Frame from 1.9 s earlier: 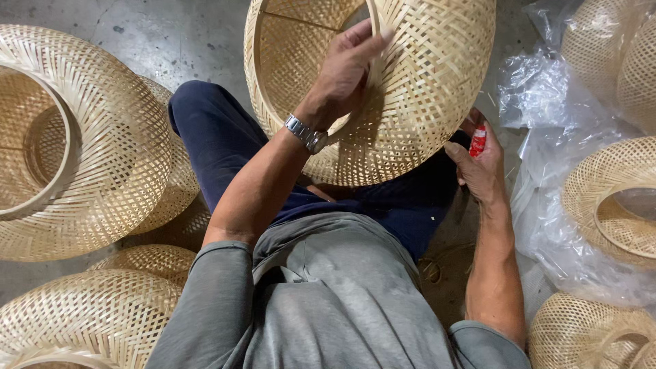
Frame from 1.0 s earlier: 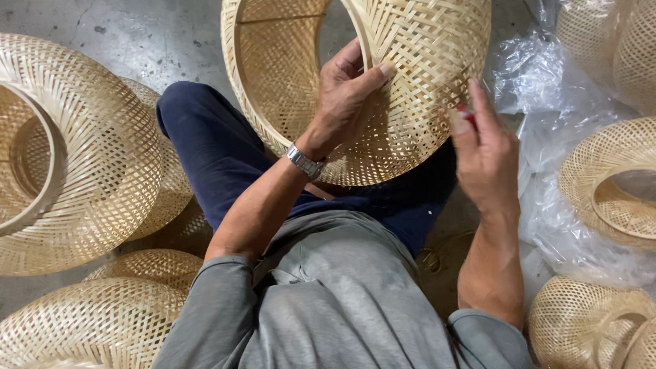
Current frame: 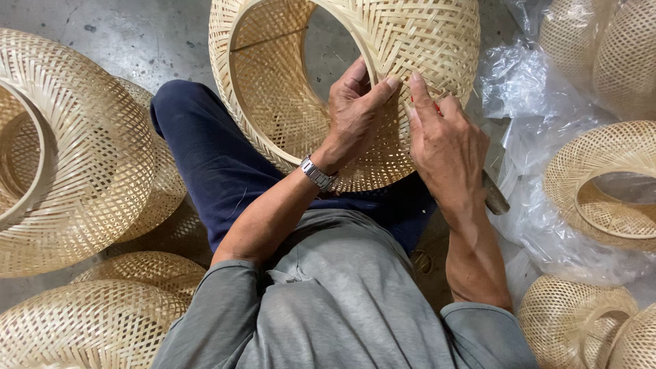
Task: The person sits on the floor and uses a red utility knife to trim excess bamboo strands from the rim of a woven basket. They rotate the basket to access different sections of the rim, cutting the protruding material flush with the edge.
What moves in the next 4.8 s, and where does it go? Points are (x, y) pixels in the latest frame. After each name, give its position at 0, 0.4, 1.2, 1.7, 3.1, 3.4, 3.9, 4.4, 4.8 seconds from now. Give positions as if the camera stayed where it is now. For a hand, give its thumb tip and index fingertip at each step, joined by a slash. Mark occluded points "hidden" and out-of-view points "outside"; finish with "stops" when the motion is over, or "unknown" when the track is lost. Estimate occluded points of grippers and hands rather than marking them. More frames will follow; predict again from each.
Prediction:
round woven bamboo basket: (348, 72) (346, 72) (366, 80) (371, 63) (350, 62) (350, 66) (347, 65) (359, 66) (362, 65)
knife with red band and long dark handle: (459, 149) (464, 147) (514, 75) (498, 102) (451, 140) (442, 130) (429, 134) (502, 132) (492, 140)
left hand: (390, 80)/(391, 53) (385, 79)/(386, 50) (357, 66)/(348, 29) (369, 10)/(385, 3) outside outside outside outside outside
right hand: (408, 117)/(414, 78) (430, 101)/(439, 67) (514, 26)/(490, 28) (491, 63)/(496, 33) (420, 115)/(428, 101) (418, 108)/(426, 96) (411, 120)/(426, 101) (477, 95)/(492, 86) (465, 109)/(493, 88)

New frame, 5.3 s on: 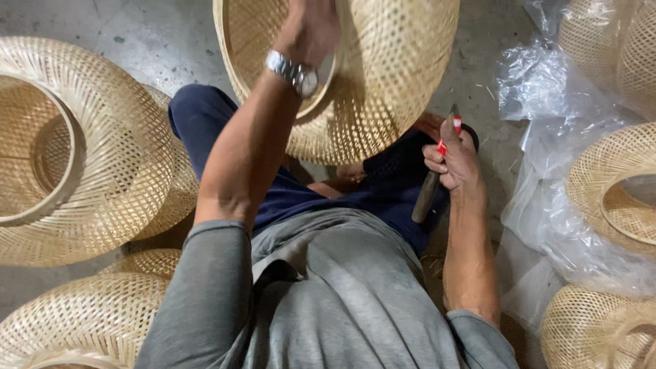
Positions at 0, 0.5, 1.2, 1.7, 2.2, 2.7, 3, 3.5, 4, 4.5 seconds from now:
round woven bamboo basket: (353, 65) (343, 62) (352, 82) (353, 81) (359, 82) stops
knife with red band and long dark handle: (438, 164) (435, 170) (454, 133) (435, 137) (482, 140) (492, 141) (498, 143) (494, 143) (488, 145) (493, 147)
right hand: (450, 120)/(445, 134) (439, 127)/(433, 137) (421, 115)/(445, 94) (413, 126)/(425, 91) (411, 129)/(425, 118) (414, 128)/(437, 128) (413, 128)/(440, 126) (415, 120)/(439, 122) (400, 131)/(427, 133) (418, 128)/(429, 129)

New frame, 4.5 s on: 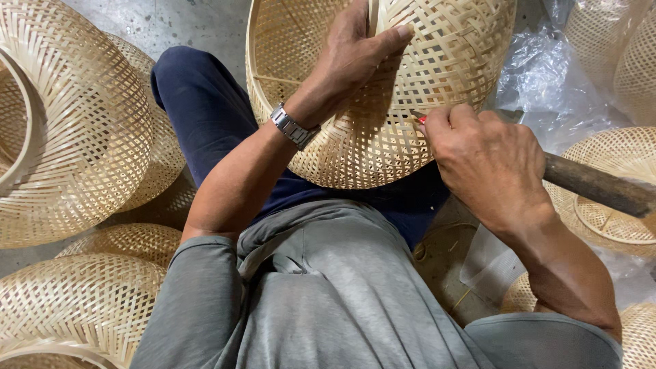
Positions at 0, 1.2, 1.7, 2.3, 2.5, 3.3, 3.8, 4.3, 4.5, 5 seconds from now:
round woven bamboo basket: (383, 68) (384, 67) (386, 70) (384, 71) (380, 68) (390, 78) (395, 79) (393, 79) (397, 80) (393, 73)
knife with red band and long dark handle: (525, 158) (523, 154) (512, 158) (506, 156) (499, 157) (494, 135) (520, 120) (504, 137) (499, 134) (511, 135)
left hand: (402, 30)/(399, 24) (405, 29)/(402, 20) (409, 33)/(405, 20) (408, 38)/(405, 21) (406, 33)/(402, 28) (387, 31)/(388, 27) (389, 36)/(395, 28) (392, 40)/(396, 27) (397, 43)/(400, 28) (371, 23)/(376, 28)
right hand: (445, 127)/(456, 129) (429, 125)/(455, 131) (426, 123)/(445, 130) (422, 125)/(441, 129) (414, 120)/(436, 123) (449, 114)/(449, 101) (461, 108)/(456, 98) (447, 112)/(447, 107) (438, 114)/(438, 106) (495, 97)/(502, 91)

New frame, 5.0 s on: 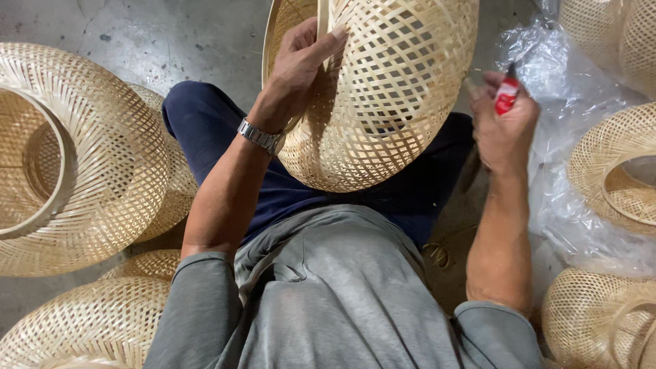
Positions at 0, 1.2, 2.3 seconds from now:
round woven bamboo basket: (369, 78) (356, 64) (369, 36)
knife with red band and long dark handle: (495, 121) (474, 112) hidden
left hand: (339, 36)/(347, 40) (340, 31)/(341, 36) (394, 144)/(372, 123)
right hand: (472, 86)/(481, 80) (432, 94)/(443, 74) (493, 108)/(455, 79)

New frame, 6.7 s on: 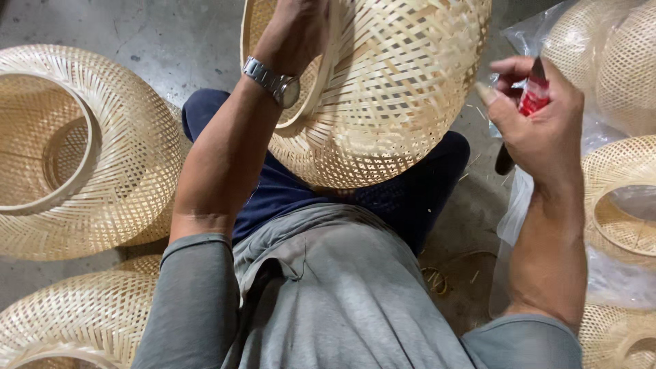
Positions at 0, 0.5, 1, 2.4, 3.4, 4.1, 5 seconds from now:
round woven bamboo basket: hidden hidden (377, 72) (352, 48) (362, 50) (342, 38) (350, 50)
knife with red band and long dark handle: (523, 115) (510, 121) (476, 131) (478, 145) (495, 143) (479, 147) (484, 132)
right hand: (482, 88)/(490, 78) (457, 114)/(468, 85) (429, 117)/(438, 99) (435, 111)/(468, 68) (449, 113)/(476, 64) (438, 104)/(449, 66) (442, 98)/(477, 48)

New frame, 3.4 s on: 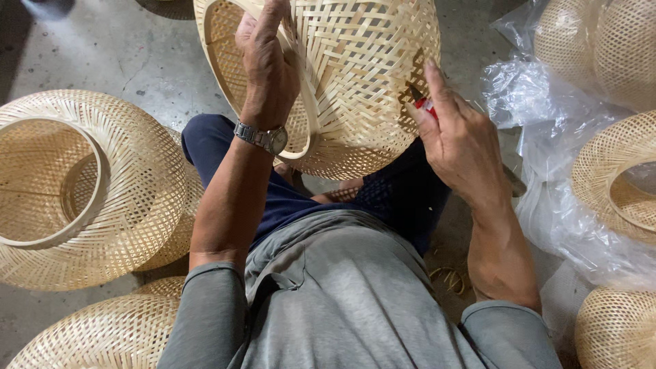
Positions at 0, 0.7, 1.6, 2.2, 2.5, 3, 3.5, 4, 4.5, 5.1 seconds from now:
round woven bamboo basket: (326, 67) (307, 58) (316, 67) (311, 71) (313, 71) (323, 73) (339, 85) (344, 87) (355, 85) (351, 88)
knife with red band and long dark handle: (459, 135) (447, 141) (448, 127) (432, 117) (443, 134) (459, 110) (441, 118) (446, 130) (479, 117) (469, 107)
left hand: (274, 3)/(278, 4) (271, 1)/outside (272, 9)/outside (273, 13)/(275, 10) (272, 16)/(273, 10) (275, 13)/(283, 6) (295, 8)/(305, 9) (309, 10)/(319, 11) (320, 14)/(326, 10) (337, 21)/(346, 9)
right hand: (413, 113)/(429, 65) (404, 106)/(406, 71) (405, 100)/(426, 52) (398, 94)/(412, 56) (401, 97)/(406, 63) (430, 96)/(440, 70) (394, 142)/(405, 94) (395, 146)/(407, 104) (433, 106)/(436, 88) (409, 114)/(394, 102)

